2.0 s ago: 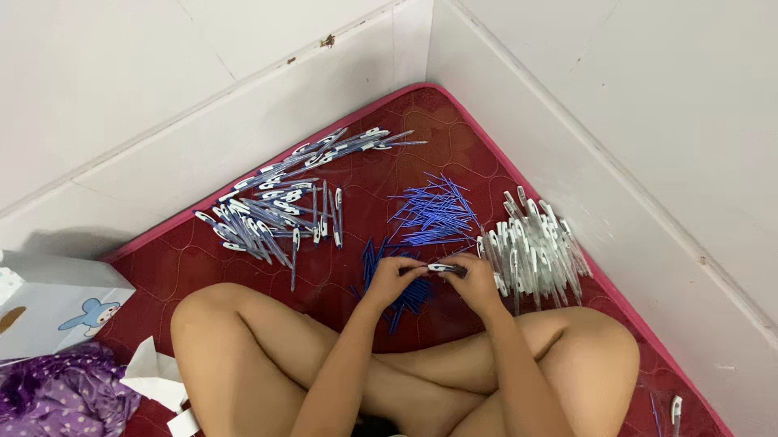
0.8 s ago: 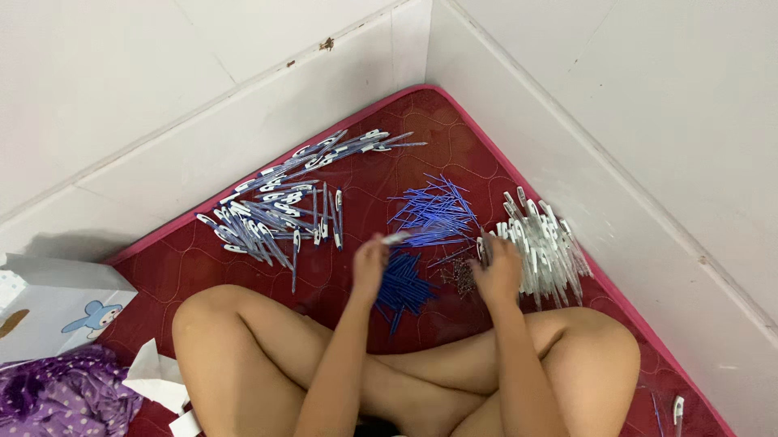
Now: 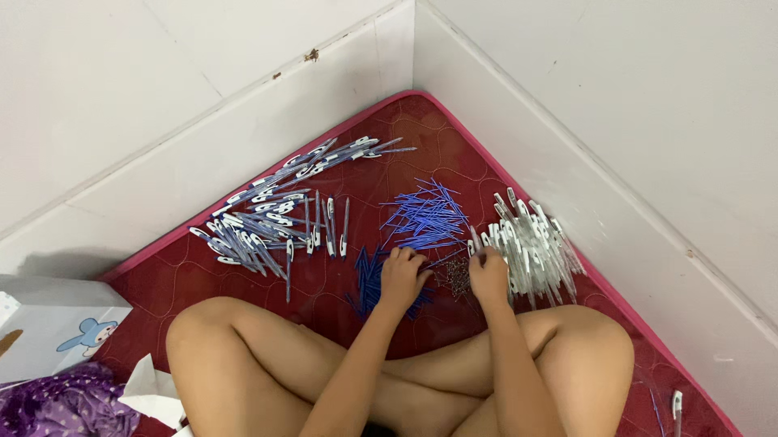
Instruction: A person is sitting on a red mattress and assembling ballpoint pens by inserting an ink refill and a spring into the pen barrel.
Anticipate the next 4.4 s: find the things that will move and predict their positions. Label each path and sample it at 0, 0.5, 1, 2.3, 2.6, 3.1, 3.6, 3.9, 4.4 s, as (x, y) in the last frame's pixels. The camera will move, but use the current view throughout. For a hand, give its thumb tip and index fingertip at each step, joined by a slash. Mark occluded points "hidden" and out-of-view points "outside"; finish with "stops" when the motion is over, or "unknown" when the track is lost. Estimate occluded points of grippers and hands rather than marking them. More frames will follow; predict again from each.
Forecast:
clear pen barrel with white clip: (479, 246) (459, 260) (445, 270) (452, 253) (450, 252) (448, 253) (475, 245) (485, 244) (483, 245)
thin blue ink refill: hidden (411, 259) (415, 258) (408, 253) (405, 254) (410, 251) (424, 248) (430, 249) (431, 253)
left hand: (431, 271)/(425, 261) (406, 267)/(406, 270) (414, 263)/(413, 263) (415, 256)/(410, 255) (411, 253)/(406, 253) (417, 256)/(411, 255) (406, 257)/(407, 253) (406, 259)/(409, 257) (409, 261)/(411, 259)
right hand: (474, 257)/(474, 257) (449, 267)/(452, 261) (437, 276)/(437, 269) (461, 237)/(444, 251) (457, 237)/(441, 249) (449, 240)/(436, 250) (489, 234)/(469, 241) (502, 235)/(480, 240) (498, 234)/(476, 241)

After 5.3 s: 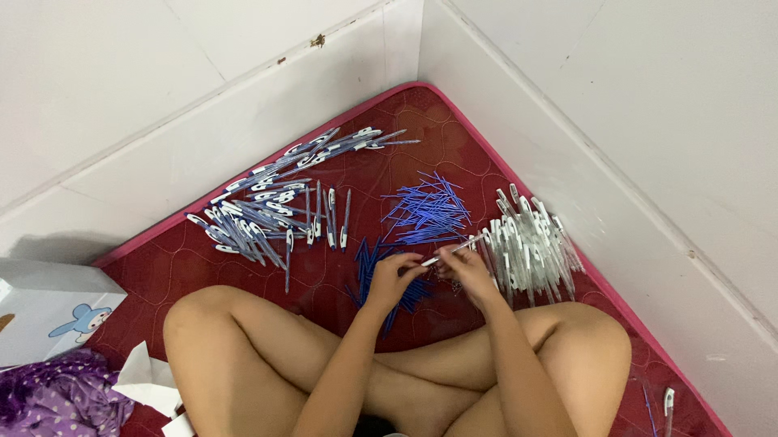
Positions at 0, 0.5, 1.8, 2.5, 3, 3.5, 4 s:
clear pen barrel with white clip: (452, 250) (444, 268) (452, 273) stops
thin blue ink refill: (419, 266) hidden (418, 254) stops
left hand: (425, 266)/(424, 259) (418, 261)/(421, 260) (385, 255)/(380, 253) (390, 249)/(389, 248) (391, 242)/(379, 226) stops
right hand: (442, 247)/(437, 251) (419, 273)/(414, 254) (434, 265)/(428, 259) stops

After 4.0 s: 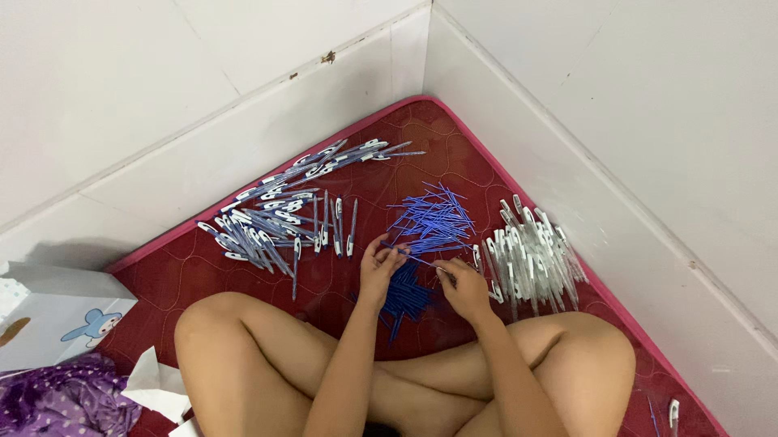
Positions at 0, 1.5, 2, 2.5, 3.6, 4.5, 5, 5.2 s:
clear pen barrel with white clip: (458, 280) (459, 277) (455, 270) (452, 274) (332, 224) stops
clear pen barrel with white clip: hidden hidden hidden hidden (488, 248) (460, 264) (470, 266) (470, 252)
dark blue pen plunger: (394, 248) (423, 280) hidden hidden hidden hidden hidden hidden
left hand: (397, 248)/(387, 232) (431, 280)/(434, 277) (427, 270)/(430, 269) (424, 263)/(425, 286) (439, 283)/(433, 273) (442, 269)/(442, 265) (428, 256)/(425, 254) (426, 258)/(420, 254)
right hand: (438, 269)/(432, 264) (438, 281)/(432, 275) (443, 273)/(447, 268) (438, 277)/(440, 272) (489, 252)/(490, 251) (449, 262)/(448, 261) (472, 250)/(458, 244) (476, 250)/(464, 242)

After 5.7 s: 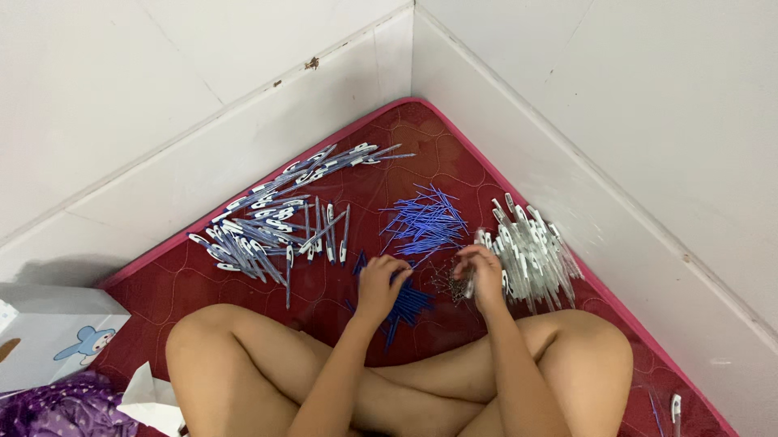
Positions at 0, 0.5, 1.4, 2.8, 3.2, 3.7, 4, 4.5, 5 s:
clear pen barrel with white clip: (474, 267) (439, 279) (430, 281) (431, 281) (428, 276) (455, 260) (449, 261) (439, 267) (440, 269)
thin blue ink refill: (422, 261) (424, 277) (421, 295) (424, 293) (416, 281) (423, 272) (418, 278) (400, 287) (395, 296)
left hand: (411, 271)/(409, 271) (406, 259)/(408, 257) (401, 254)/(404, 254) (396, 254)/(405, 253) (415, 264)/(422, 265) (421, 274)/(428, 270) (424, 278)/(429, 273) (420, 284)/(414, 261) (374, 248)/(396, 256)
right hand: (468, 252)/(460, 254) (422, 279)/(422, 286) (412, 298)/(418, 301) (414, 296)/(422, 300) (411, 295)/(417, 296) (457, 257)/(454, 237) (447, 259)/(443, 242) (430, 272)/(426, 263) (429, 275)/(424, 270)

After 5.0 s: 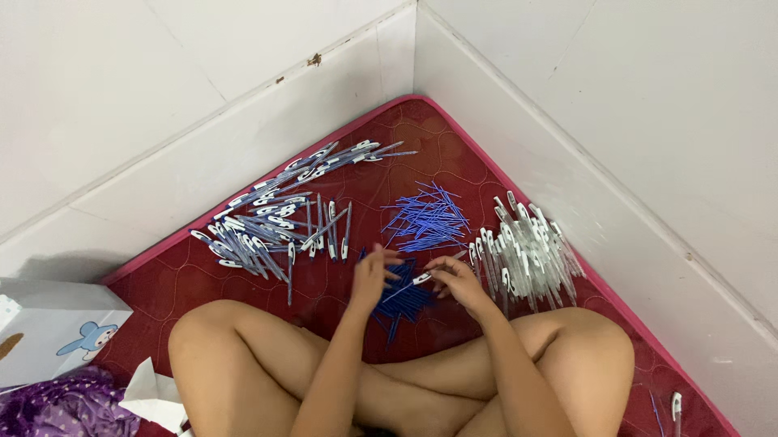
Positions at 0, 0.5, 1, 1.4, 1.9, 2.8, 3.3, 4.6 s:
clear pen barrel with white clip: (441, 266) (450, 261) (461, 253) (462, 252) (462, 252) (454, 256) (442, 259) (428, 241)
thin blue ink refill: (396, 293) (409, 271) (417, 255) (418, 255) (418, 254) (418, 261) hidden hidden
dark blue pen plunger: hidden hidden (394, 257) (395, 257) (395, 257) (406, 263) (405, 270) hidden
left hand: (376, 244)/(398, 253) (365, 255)/(357, 257) (399, 257)/(403, 252) (397, 258)/(402, 254) (398, 258)/(403, 253) (406, 265)/(410, 262) (414, 270)/(416, 265) (400, 258)/(402, 255)
right hand: (430, 272)/(426, 267) (443, 260)/(440, 254) (457, 252)/(455, 247) (459, 252)/(456, 247) (459, 252)/(456, 247) (448, 256)/(445, 250) (434, 263)/(432, 256) (443, 253)/(456, 230)

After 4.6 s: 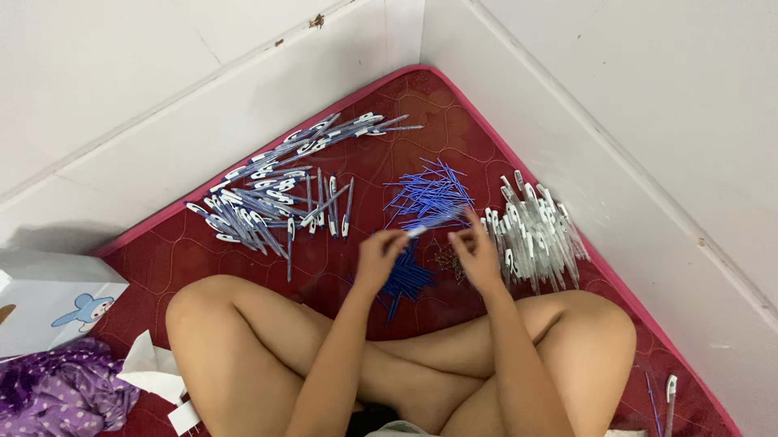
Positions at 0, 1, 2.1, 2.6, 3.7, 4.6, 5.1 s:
clear pen barrel with white clip: hidden (479, 235) (450, 252) (450, 254) (461, 248) stops
thin blue ink refill: hidden hidden hidden hidden (437, 227) (423, 240) (425, 241)
left hand: (406, 238)/(407, 234) (439, 257)/(433, 254) (422, 246)/(420, 248) (422, 246)/(419, 250) (433, 230)/(432, 228) (408, 243)/(412, 242) (408, 246)/(412, 244)
right hand: (450, 233)/(464, 210) (478, 241)/(478, 231) (442, 253)/(432, 243) (441, 256)/(434, 247) (457, 247)/(445, 232) stops

